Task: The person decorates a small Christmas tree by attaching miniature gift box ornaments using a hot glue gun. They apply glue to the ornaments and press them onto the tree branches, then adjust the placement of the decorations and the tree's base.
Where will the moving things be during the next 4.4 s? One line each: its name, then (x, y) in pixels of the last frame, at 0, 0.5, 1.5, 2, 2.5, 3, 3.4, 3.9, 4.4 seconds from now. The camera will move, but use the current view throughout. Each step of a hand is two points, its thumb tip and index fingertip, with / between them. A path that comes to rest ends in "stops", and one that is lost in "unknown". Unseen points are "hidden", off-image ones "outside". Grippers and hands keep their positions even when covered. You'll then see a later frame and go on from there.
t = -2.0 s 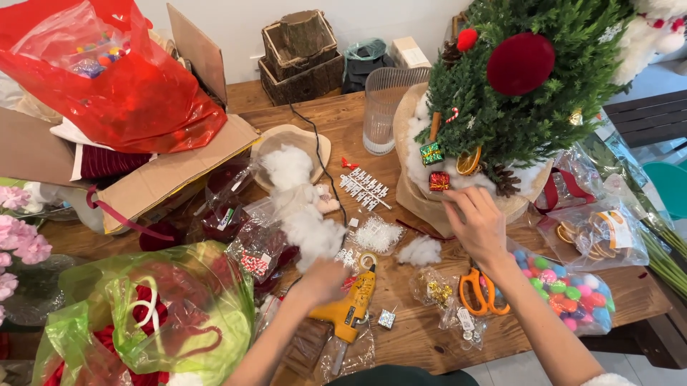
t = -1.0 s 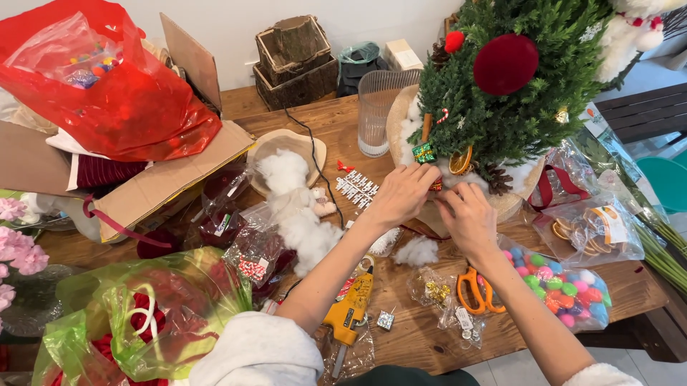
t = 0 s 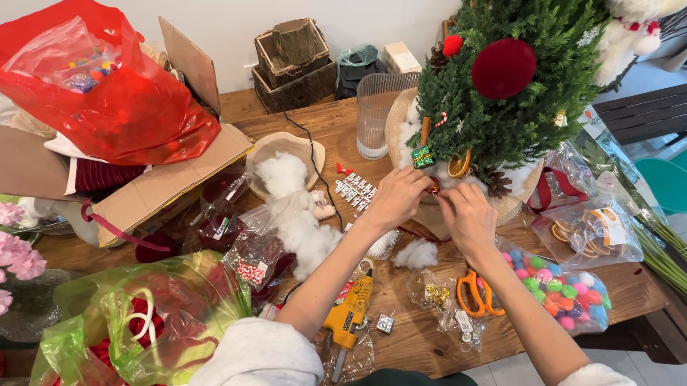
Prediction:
silver miniature gift box: (385, 323) (385, 323) (421, 247) (435, 213) (451, 180) (450, 177) (451, 175) (438, 225) (455, 195)
left hand: (428, 192)/(428, 187) (430, 191)/(428, 188) (423, 265)/(420, 233) (417, 230)/(435, 208) (436, 192)/(450, 175) (434, 187)/(448, 170) (434, 186)/(447, 170) (408, 242)/(424, 217) (313, 328)/(340, 297)
right hand: (438, 198)/(443, 198) (438, 202)/(442, 199) (448, 263)/(440, 244) (427, 227)/(446, 206) (448, 207)/(464, 188) (460, 218)/(470, 202) (460, 218)/(467, 202) (437, 237)/(442, 210) (457, 212)/(466, 189)

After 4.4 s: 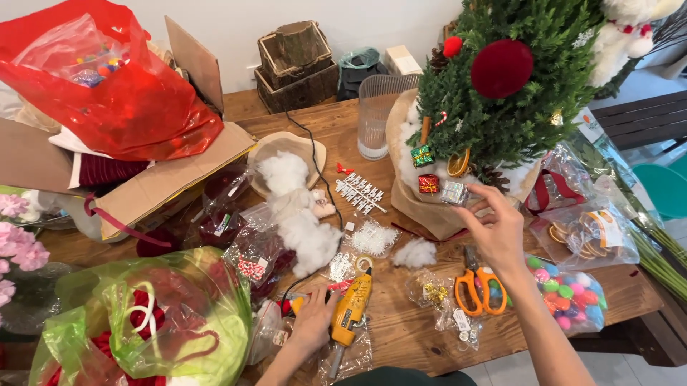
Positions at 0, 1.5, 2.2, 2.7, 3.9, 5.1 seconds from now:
silver miniature gift box: (454, 192) (361, 329) (442, 180) (437, 174) (451, 195) (441, 172)
yellow hot glue gun: (351, 309) (299, 229) (323, 238) (326, 238) (371, 240) (355, 238)
left hand: (312, 326)/(339, 296) (324, 264)/(321, 247) (344, 270)/(343, 257) (343, 274)/(344, 257) (384, 274)/(382, 271) (376, 272)/(373, 263)
right hand: (456, 210)/(464, 187) (365, 337)/(358, 320) (445, 191)/(449, 170) (439, 185)/(445, 164) (459, 200)/(451, 201) (445, 181)/(447, 164)

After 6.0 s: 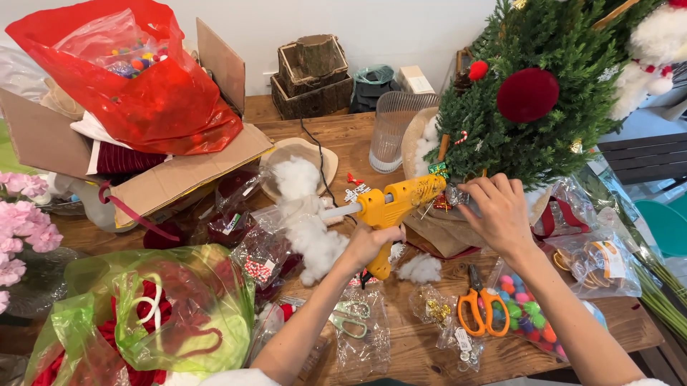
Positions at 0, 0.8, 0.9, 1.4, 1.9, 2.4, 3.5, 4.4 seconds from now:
yellow hot glue gun: (396, 205) (395, 207) (393, 207) (381, 210) (374, 211) (365, 286) (367, 371) (367, 371)
clear plastic bag with red header: (363, 330) (363, 330) (363, 330) (363, 330) (363, 330) (363, 330) (363, 330) (479, 297)
left hand: (401, 235)/(399, 226) (400, 239)/(400, 227) (399, 239)/(399, 229) (396, 243)/(392, 231) (388, 244)/(386, 232) (346, 308)/(355, 290) (362, 369)/(383, 350) outside/(360, 373)
right hand: (463, 204)/(465, 189) (463, 203)/(467, 190) (463, 202)/(465, 188) (462, 198)/(464, 179) (459, 199)/(461, 182) (503, 252)/(501, 248) outside/(581, 376) (561, 354)/(551, 339)

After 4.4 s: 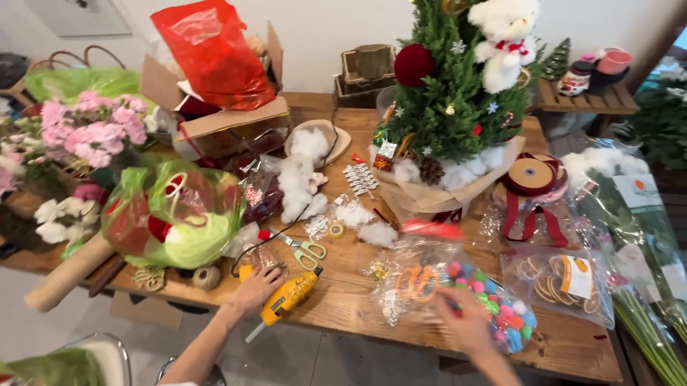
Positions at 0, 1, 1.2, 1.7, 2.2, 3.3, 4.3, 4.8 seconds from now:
small Christmas tree in wrapped pot: (451, 107) (461, 97) (453, 94) (451, 87) (444, 103) stops
clear plastic bag with red header: (419, 270) (516, 259) stops
left hand: (261, 298)/(286, 280) (432, 227)/(411, 211) (415, 219)/(407, 204) (390, 199)/(391, 193) (402, 305)/(413, 302) outside outside outside
right hand: (434, 304)/(434, 292) (484, 213)/(489, 197) (474, 214)/(479, 191) (463, 210)/(469, 189) (447, 314)/(443, 305) outside outside outside

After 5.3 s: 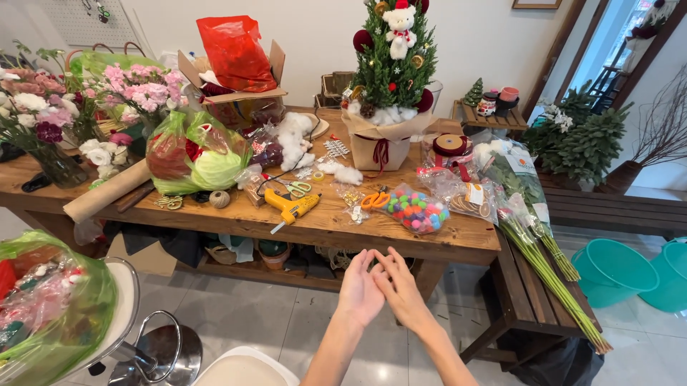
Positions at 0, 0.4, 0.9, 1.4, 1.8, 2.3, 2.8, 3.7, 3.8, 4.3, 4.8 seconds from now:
left hand: (366, 251)/(376, 248) (362, 246)/(369, 242) (391, 268)/(363, 292) (386, 269)/(374, 290) (417, 293)/(419, 264) (417, 334)/(409, 274) (376, 268)/(379, 246) (426, 288)/(435, 289) (423, 294)/(430, 295) (411, 256)/(415, 257) (371, 179)/(373, 178)
right hand: (377, 273)/(374, 252) (339, 289)/(355, 247) (336, 324)/(353, 259) (345, 310)/(351, 260) (408, 276)/(390, 296) (405, 286)/(397, 310) (361, 307)/(360, 266) (382, 306)/(369, 285) (384, 299)/(371, 283) (404, 267)/(396, 259) (412, 187)/(406, 186)

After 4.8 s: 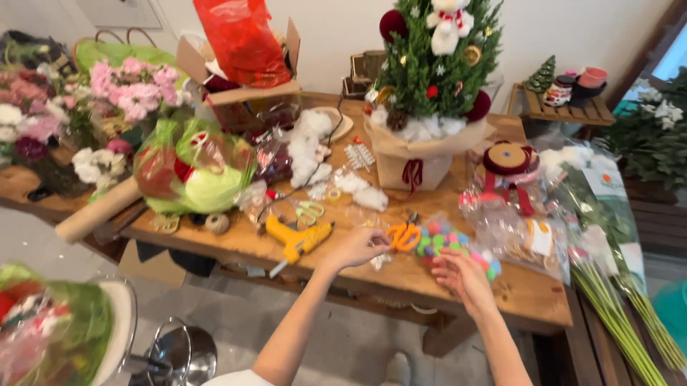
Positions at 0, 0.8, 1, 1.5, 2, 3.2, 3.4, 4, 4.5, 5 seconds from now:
small clump of white cotton: (369, 198) (369, 198) (369, 198) (369, 198) (369, 198) (397, 186) (396, 191) (400, 170) stops
left hand: (388, 249)/(391, 245) (436, 122)/(426, 123) (433, 127)/(428, 128) (422, 127)/(422, 130) (432, 134)/(431, 138) (405, 177)/(403, 178) (407, 139)/(410, 141) (406, 114)/(407, 116) (415, 117)/(414, 115) (413, 115)/(411, 111)
right hand: (448, 258)/(440, 252) (437, 124)/(437, 117) (433, 127)/(433, 124) (447, 123)/(449, 123) (445, 125)/(445, 122) (395, 194)/(394, 193) (396, 195)/(396, 190) (414, 138)/(412, 133) (420, 127)/(417, 114) (419, 131)/(418, 115)

